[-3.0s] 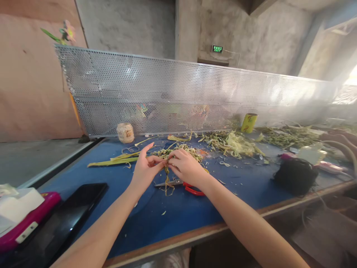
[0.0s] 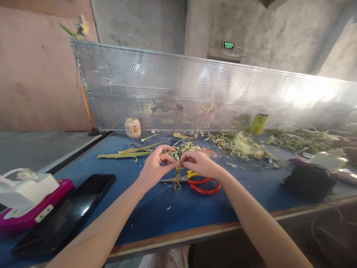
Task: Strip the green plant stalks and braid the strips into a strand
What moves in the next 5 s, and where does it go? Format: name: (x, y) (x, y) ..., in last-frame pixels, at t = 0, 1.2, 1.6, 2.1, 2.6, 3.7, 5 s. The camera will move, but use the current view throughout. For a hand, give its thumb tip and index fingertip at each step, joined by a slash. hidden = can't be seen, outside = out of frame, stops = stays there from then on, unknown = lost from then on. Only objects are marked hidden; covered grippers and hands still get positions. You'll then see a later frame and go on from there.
braided green plant strand: (178, 172) (175, 167) (178, 168) (180, 167) (178, 162) (180, 162) (182, 166)
left hand: (179, 164)/(173, 151) (173, 156)/(165, 139) (173, 154)/(167, 141) (174, 156)/(164, 137) (172, 157)/(150, 128) (174, 159)/(162, 135) (176, 162)/(173, 143)
right hand: (183, 164)/(182, 167) (172, 163)/(171, 165) (172, 162)/(170, 163) (175, 160)/(175, 163) (177, 160)/(176, 163) (178, 158)/(177, 161) (178, 159)/(177, 160)

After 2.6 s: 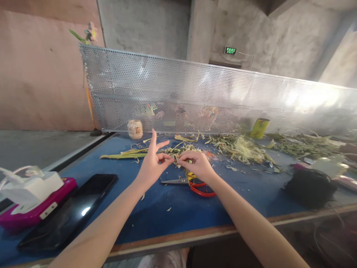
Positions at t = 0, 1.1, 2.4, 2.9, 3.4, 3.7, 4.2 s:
braided green plant strand: (180, 164) (181, 164) (183, 168) (183, 169) (182, 171) (181, 171) (176, 170)
left hand: (174, 158)/(153, 130) (175, 161)/(165, 137) (177, 164)/(175, 145) (178, 158)/(168, 141) (179, 159)/(167, 140) (178, 158)/(167, 139) (178, 159)/(163, 136)

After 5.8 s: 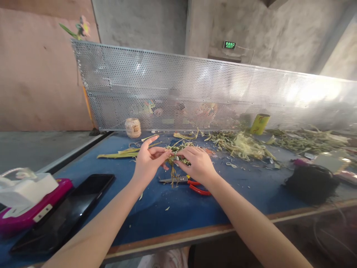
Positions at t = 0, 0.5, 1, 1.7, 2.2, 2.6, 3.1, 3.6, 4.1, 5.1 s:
left hand: (172, 151)/(159, 136) (172, 153)/(160, 138) (177, 158)/(165, 138) (176, 155)/(166, 139) (177, 156)/(166, 142) (176, 155)/(166, 143) (175, 155)/(166, 143) (174, 154)/(164, 143) (175, 155)/(165, 144) (177, 158)/(167, 140)
right hand: (176, 161)/(176, 156) (180, 158)/(177, 157) (181, 156)/(177, 156) (181, 155)/(180, 159) (179, 155)/(183, 161) (181, 154)/(178, 156) (180, 155)/(174, 154) (182, 155)/(176, 155) (181, 158)/(174, 159) (181, 159)/(178, 165)

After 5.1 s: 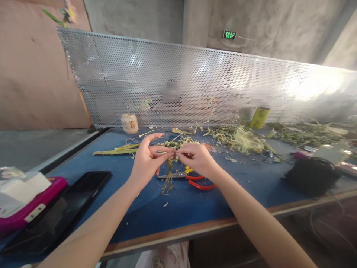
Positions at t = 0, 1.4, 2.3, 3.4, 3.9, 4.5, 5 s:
left hand: (174, 153)/(163, 135) (173, 153)/(161, 138) (175, 156)/(163, 130) (173, 158)/(163, 129) (173, 155)/(158, 127) (172, 153)/(157, 125) (171, 152)/(156, 125)
right hand: (179, 154)/(176, 160) (179, 155)/(177, 161) (180, 156)/(182, 164) (181, 156)/(183, 164) (179, 157)/(176, 160) (181, 155)/(180, 159) (181, 152)/(178, 154)

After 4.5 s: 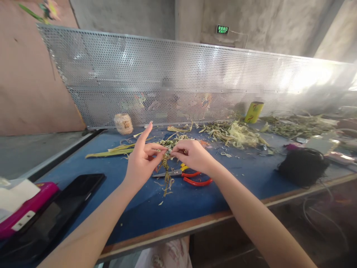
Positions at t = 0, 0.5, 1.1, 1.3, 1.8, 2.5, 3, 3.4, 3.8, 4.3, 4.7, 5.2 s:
left hand: (165, 151)/(148, 124) (164, 151)/(147, 124) (166, 153)/(148, 124) (165, 152)/(147, 122) (165, 152)/(148, 123) (168, 153)/(141, 124) (166, 152)/(142, 122) (166, 151)/(143, 122) (166, 151)/(138, 121) (165, 146)/(155, 132) (171, 154)/(167, 139) (169, 154)/(166, 137)
right hand: (174, 154)/(173, 157) (174, 150)/(172, 152) (175, 155)/(173, 160) (176, 157)/(173, 161) (175, 153)/(167, 154) (165, 159)/(167, 156) (168, 154)/(166, 156) (167, 153)/(166, 154) (165, 156)/(164, 156) (167, 155)/(166, 154) (171, 151)/(170, 151) (171, 152)/(170, 151)

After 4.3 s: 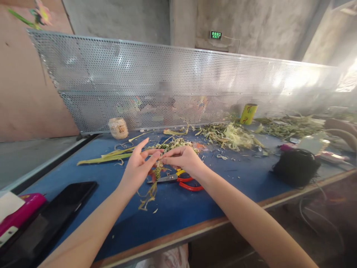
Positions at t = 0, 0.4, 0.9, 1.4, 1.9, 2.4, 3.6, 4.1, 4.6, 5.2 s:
braided green plant strand: (158, 172) (164, 172) (164, 172) (166, 174) (168, 179) (167, 179) (162, 166) (163, 166) (158, 166) (161, 165)
left hand: (160, 151)/(149, 136) (165, 160)/(162, 144) (164, 160)/(161, 142) (167, 165)/(166, 147) (164, 162)/(163, 143) (165, 165)/(161, 143) (161, 156)/(154, 142) (162, 156)/(151, 138) (162, 156)/(153, 138) (160, 155)/(152, 138)
right hand: (161, 160)/(161, 160) (165, 157)/(164, 156) (166, 157)/(164, 157) (166, 161)/(165, 159) (168, 167)/(165, 164) (167, 167)/(163, 163) (165, 156)/(165, 157) (167, 152)/(166, 153) (164, 154)/(163, 155) (164, 153)/(163, 154)

